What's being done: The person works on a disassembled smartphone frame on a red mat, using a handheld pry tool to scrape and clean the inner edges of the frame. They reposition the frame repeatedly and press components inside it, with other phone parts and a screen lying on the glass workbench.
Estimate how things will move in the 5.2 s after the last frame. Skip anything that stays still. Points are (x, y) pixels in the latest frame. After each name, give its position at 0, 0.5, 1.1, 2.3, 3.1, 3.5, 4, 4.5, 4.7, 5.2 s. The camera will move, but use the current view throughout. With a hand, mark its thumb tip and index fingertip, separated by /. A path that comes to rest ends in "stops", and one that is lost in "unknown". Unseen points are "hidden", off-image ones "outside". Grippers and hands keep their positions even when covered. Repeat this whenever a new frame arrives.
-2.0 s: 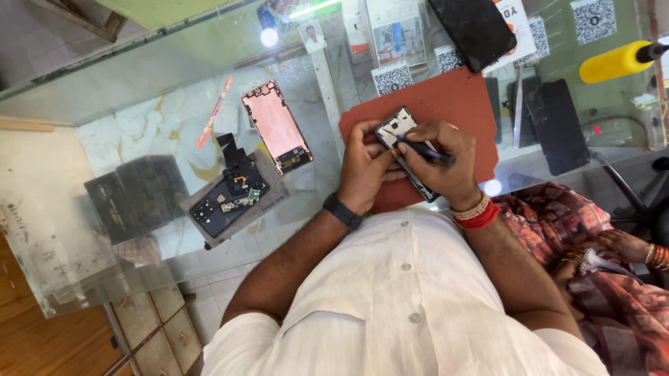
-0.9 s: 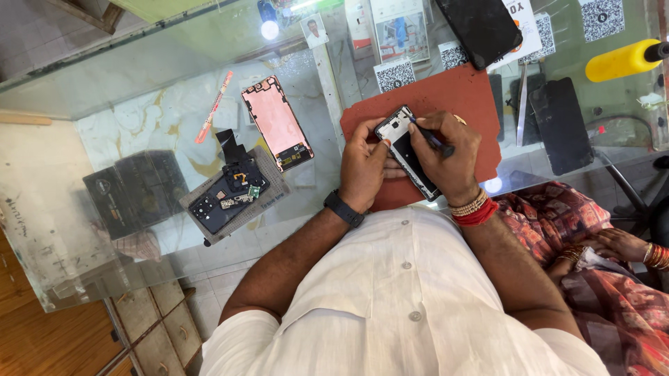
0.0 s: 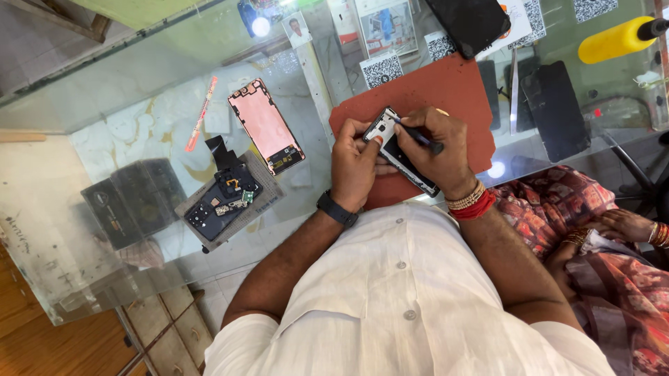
dark-handled pry tool: (419, 137) (417, 142) (423, 147) (461, 187) (413, 157) (432, 144) (436, 155) (425, 129) (416, 142) (412, 144)
right hand: (397, 128)/(406, 123) (397, 124)/(408, 124) (405, 129)/(418, 134) (445, 167)/(457, 172) (393, 143)/(398, 137) (421, 131)/(423, 123) (409, 148)/(409, 138) (401, 122)/(407, 116) (392, 141)/(396, 134) (389, 143)/(393, 136)

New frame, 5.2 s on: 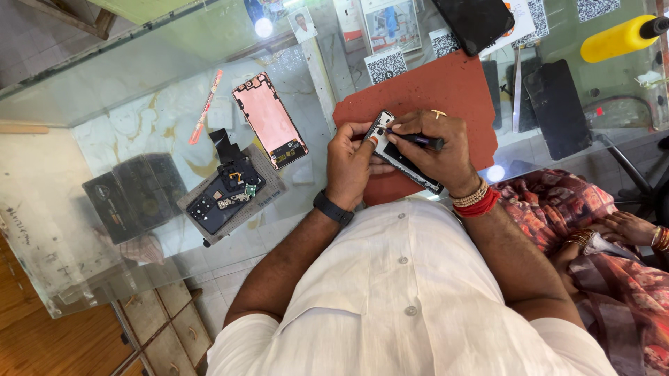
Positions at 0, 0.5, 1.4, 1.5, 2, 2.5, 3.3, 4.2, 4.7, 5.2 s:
disassembled smartphone frame: (406, 154) (405, 153) (406, 153) (406, 153) (412, 150) (409, 120) stops
dark-handled pry tool: (416, 139) (414, 146) (418, 143) (424, 144) (485, 143) (403, 166) (402, 159) (404, 166) (409, 164) (412, 162)
left hand: (372, 136)/(374, 128) (374, 136)/(376, 127) (375, 138)/(375, 127) (374, 138)/(375, 128) (378, 137)/(375, 124) (375, 144)/(380, 134) stops
right hand: (393, 138)/(397, 131) (390, 144)/(395, 136) (400, 131)/(405, 129) (407, 133)/(411, 131) (461, 132)/(474, 130) (388, 161)/(388, 150) (382, 158)/(382, 147) (387, 155)/(392, 150) (390, 155)/(394, 149) (393, 149)/(398, 146)

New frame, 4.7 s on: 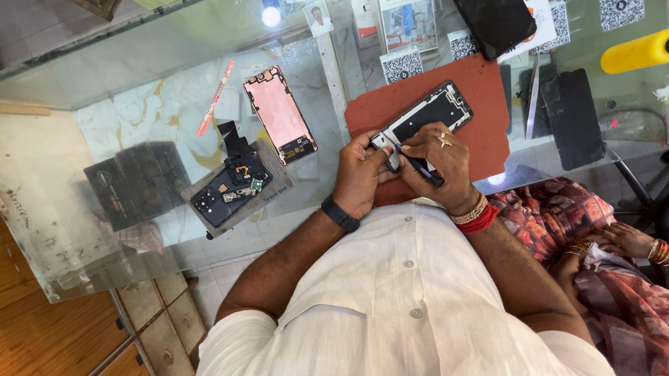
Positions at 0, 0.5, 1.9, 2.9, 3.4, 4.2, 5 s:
disassembled smartphone frame: (422, 124) (423, 125) (423, 125) (403, 122) (392, 123) (387, 123) (389, 118)
dark-handled pry tool: (421, 167) (424, 165) (425, 163) (443, 151) (423, 154) (430, 141) (429, 135)
left hand: (389, 147)/(392, 136) (389, 149)/(392, 138) (389, 148)/(392, 135) (370, 138)/(377, 127) (365, 140)/(366, 128) (357, 137)/(362, 131) (359, 133)/(363, 128)
right hand: (401, 157)/(406, 151) (406, 151)/(411, 148) (405, 154)/(412, 149) (421, 132)/(430, 125) (419, 138)/(419, 141) (422, 128)/(426, 128) (417, 117)/(423, 123)

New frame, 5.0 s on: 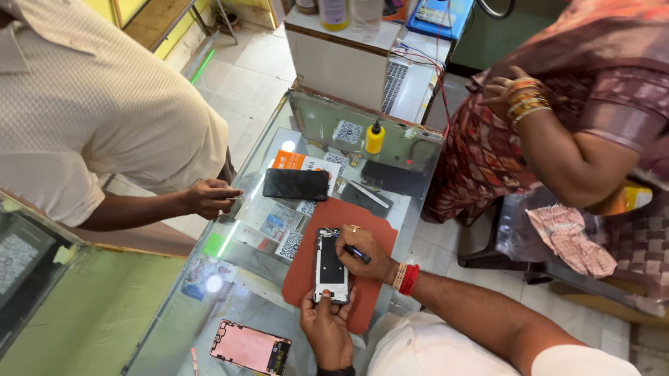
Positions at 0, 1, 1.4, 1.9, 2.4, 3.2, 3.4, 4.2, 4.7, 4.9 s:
disassembled smartphone frame: (331, 265) (352, 247) (382, 228) (410, 224) (407, 227) (410, 227) (408, 228) stops
dark-handled pry tool: (354, 252) (558, 211) (603, 207) hidden hidden hidden hidden (623, 235) stops
left hand: (325, 292)/(325, 287) (347, 244)/(338, 243) (382, 219)/(373, 223) (403, 215)/(395, 224) (402, 221)/(396, 230) (403, 221)/(399, 230) (401, 222)/(397, 230) (395, 225)/(394, 233) stops
right hand: (339, 250)/(344, 250) (542, 208)/(544, 204) (589, 204)/(588, 202) (610, 219)/(603, 214) (614, 233)/(604, 227) (619, 232)/(608, 226) (620, 231)/(603, 224) (619, 232)/(613, 232) (609, 234)/(609, 236) (612, 236)/(609, 235)

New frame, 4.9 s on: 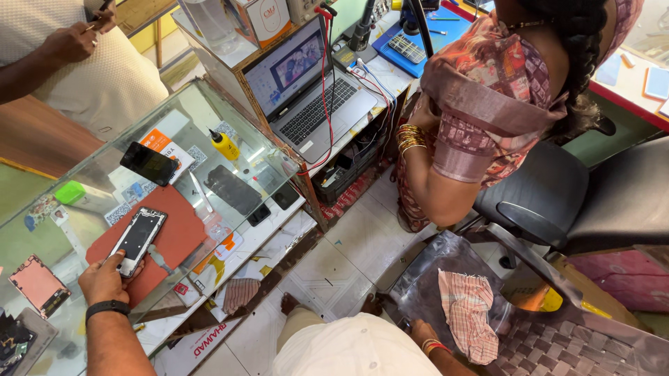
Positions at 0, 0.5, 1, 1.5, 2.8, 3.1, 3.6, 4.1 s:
disassembled smartphone frame: (138, 241) (138, 240) (133, 242) (124, 247) (111, 251) (120, 248) (126, 248) (127, 248)
dark-handled pry tool: (406, 324) (407, 325) hidden hidden (85, 281) (87, 275) (92, 278) (97, 276)
left hand: (123, 236)/(120, 242) (125, 236)/(124, 242) (121, 239)/(118, 244) (112, 246)/(112, 247) (99, 272)/(107, 265) (107, 272)/(114, 266) (111, 275)/(118, 268) (113, 273)/(120, 268)
right hand: (394, 322)/(400, 321) (400, 322)/(406, 324) (381, 323)/(391, 320) (357, 335)/(369, 336) (77, 279)/(71, 274) (78, 274)/(74, 270) (82, 274)/(80, 270) (85, 274)/(85, 270)

